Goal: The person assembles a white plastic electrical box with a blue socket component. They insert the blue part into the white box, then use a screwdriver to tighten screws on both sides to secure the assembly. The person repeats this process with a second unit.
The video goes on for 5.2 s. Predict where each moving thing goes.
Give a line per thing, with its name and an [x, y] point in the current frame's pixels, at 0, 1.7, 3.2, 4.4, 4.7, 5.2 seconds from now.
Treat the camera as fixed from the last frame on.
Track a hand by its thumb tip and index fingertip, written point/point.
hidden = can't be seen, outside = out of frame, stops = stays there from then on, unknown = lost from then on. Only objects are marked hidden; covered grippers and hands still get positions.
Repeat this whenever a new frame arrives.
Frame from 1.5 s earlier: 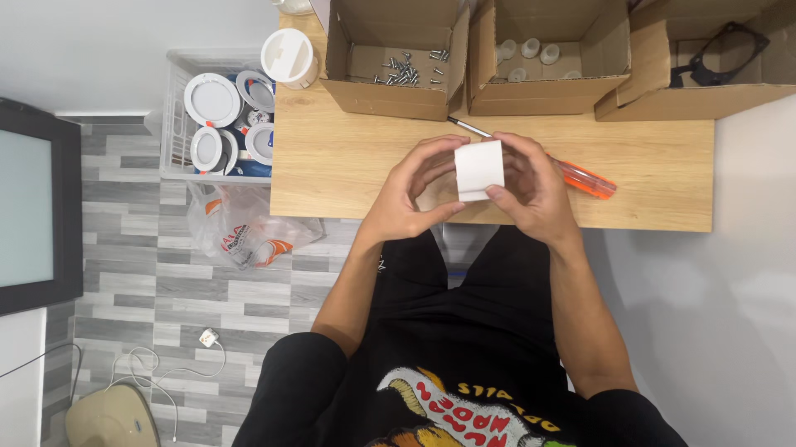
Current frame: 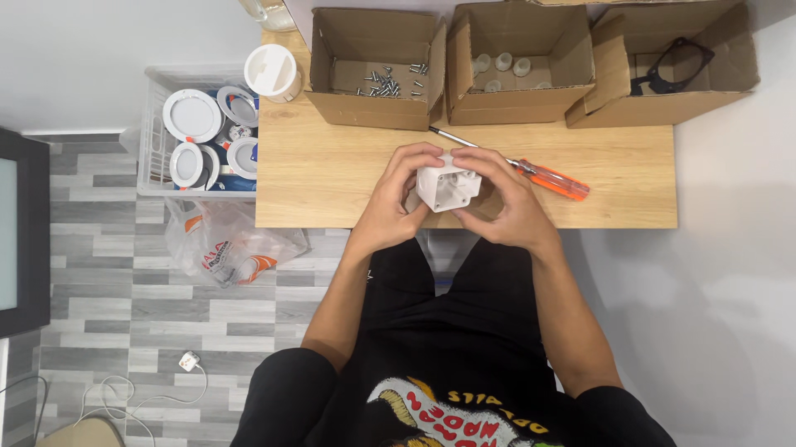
white electrical box with blue socket: hidden hidden hidden [203, 133] [214, 133] [411, 177]
left hand: [433, 202]/[445, 162] [446, 189]/[447, 166] [233, 136]/[222, 127] [215, 147]/[171, 128] [239, 142]/[196, 111] [421, 201]/[414, 155]
right hand: [449, 210]/[451, 160] outside [422, 181]/[420, 176] [422, 183]/[422, 175] [423, 185]/[424, 176] [427, 203]/[431, 149]

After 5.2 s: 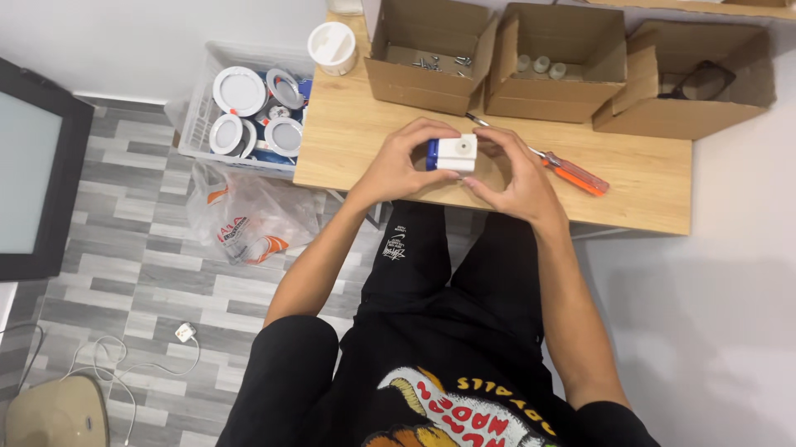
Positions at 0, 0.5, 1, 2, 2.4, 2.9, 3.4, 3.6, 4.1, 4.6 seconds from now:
small white rubber grommet: [464, 145] [478, 154] [478, 154] [479, 155] [478, 156] [477, 154] [477, 148] [481, 135] [553, 68] hidden
left hand: [458, 178]/[458, 135] [471, 163]/[481, 135] [483, 162]/[486, 145] [488, 169]/[483, 142] [488, 168]/[482, 142] [487, 168]/[472, 145] [481, 154]/[490, 137] [487, 143]/[495, 126] [556, 78]/[570, 64] [582, 60]/[583, 44]

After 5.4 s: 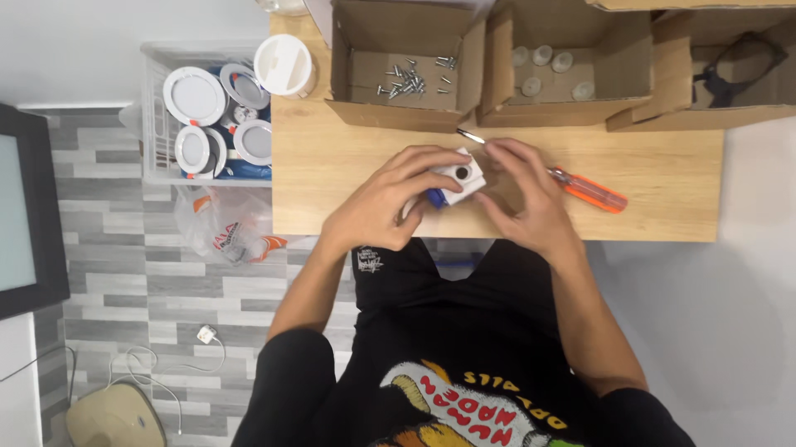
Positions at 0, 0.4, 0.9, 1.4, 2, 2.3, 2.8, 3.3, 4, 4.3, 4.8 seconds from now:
orange-handled screwdriver: [563, 179] [563, 179] [596, 188] [643, 207] [610, 210] [606, 210] stops
left hand: [420, 207]/[464, 191] [457, 210]/[462, 178] [491, 201]/[454, 163] [490, 208]/[449, 183] stops
right hand: [475, 196]/[486, 149] [567, 203]/[594, 171] [616, 206]/[639, 196] [704, 213]/[695, 211] [669, 209]/[668, 207] [666, 203]/[659, 208] [649, 206]/[645, 209] [631, 222]/[637, 196] [625, 239]/[654, 190] [641, 211]/[631, 206] [638, 220]/[637, 196]

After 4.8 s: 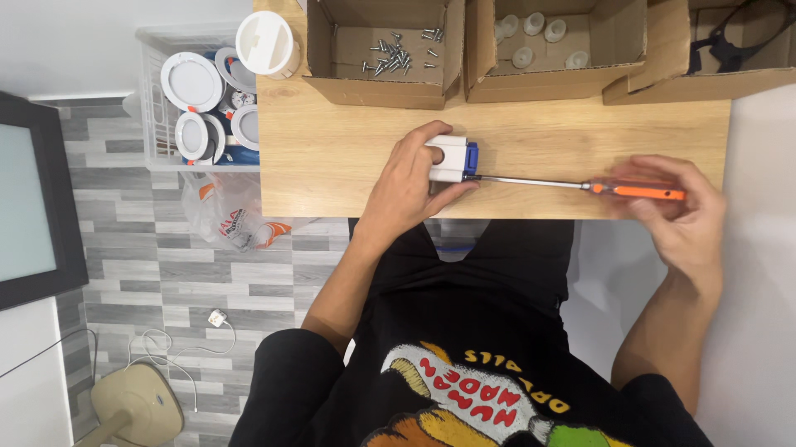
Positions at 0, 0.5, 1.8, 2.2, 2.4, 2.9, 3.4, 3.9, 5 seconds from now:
orange-handled screwdriver: [599, 186] [602, 188] [601, 195] [597, 195] [601, 193] [601, 198] [619, 198] [631, 200] [644, 184]
small silver screw: [470, 178] [470, 178] [470, 178] [470, 178] [470, 178] [470, 178] [473, 181] [450, 82] hidden
left hand: [476, 184]/[437, 163] [477, 184]/[437, 163] [475, 185]/[435, 162] [475, 185]/[436, 162] [475, 185]/[435, 162] [475, 185]/[436, 162] [478, 190]/[464, 168] [428, 88]/[440, 87] [472, 188]/[476, 151]
right hand: [634, 196]/[634, 171] [627, 212]/[652, 194] [631, 209]/[640, 200] [645, 188]/[623, 194] [633, 206]/[637, 192] [629, 210]/[633, 199] [642, 224]/[663, 210] [655, 224]/[680, 213] [705, 191]/[710, 186]

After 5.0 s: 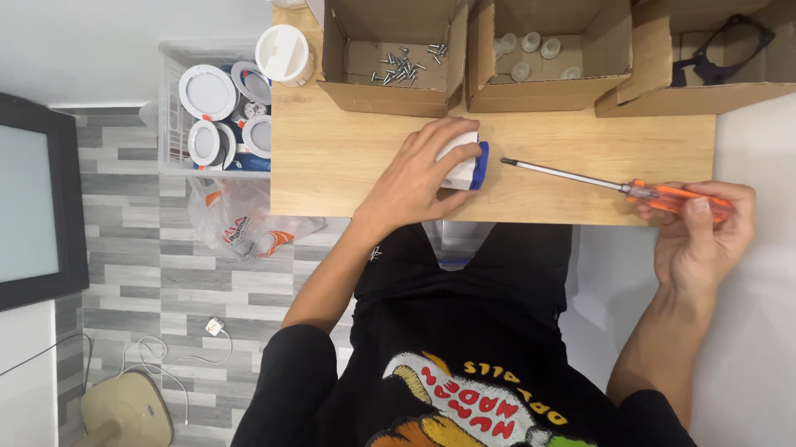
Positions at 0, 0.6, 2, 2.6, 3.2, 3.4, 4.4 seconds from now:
orange-handled screwdriver: [638, 190] [612, 197] [600, 202] [608, 196] [605, 199] [601, 198] [602, 208]
right hand: [696, 196]/[701, 193] [669, 195]/[666, 193] [646, 198]/[625, 195] [631, 220]/[666, 179] [632, 218]/[657, 198] [621, 220]/[641, 182] [637, 213]/[634, 202]

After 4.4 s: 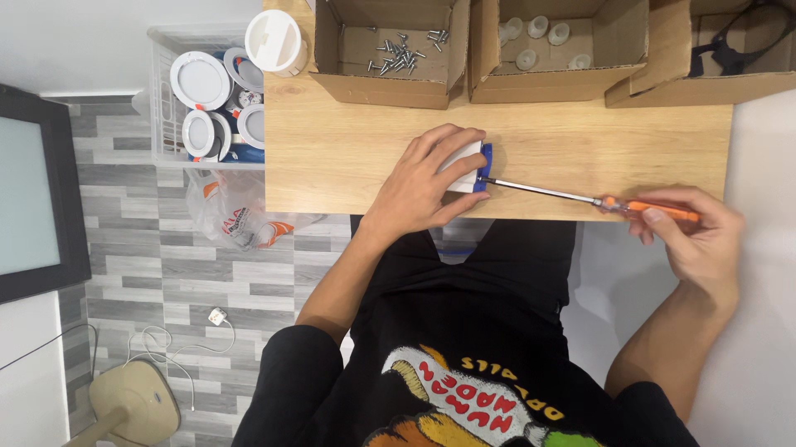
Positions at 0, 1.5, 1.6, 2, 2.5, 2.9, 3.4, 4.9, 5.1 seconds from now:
orange-handled screwdriver: [609, 204] [607, 203] [610, 199] [613, 199] [614, 199] [608, 200] [625, 199] [646, 200] [654, 201]
left hand: [489, 192]/[483, 163] [488, 191]/[484, 162] [488, 192]/[483, 163] [488, 192]/[484, 162] [487, 191]/[483, 162] [487, 191]/[483, 161] [483, 188]/[483, 158] [477, 201]/[476, 140] [480, 195]/[485, 144]
right hand: [646, 209]/[644, 197] [654, 190]/[632, 203] [654, 195]/[642, 199] [636, 221]/[667, 191] [641, 217]/[662, 198] [655, 195]/[642, 190] [670, 204]/[673, 201] [700, 212]/[696, 202] [713, 208]/[706, 203]

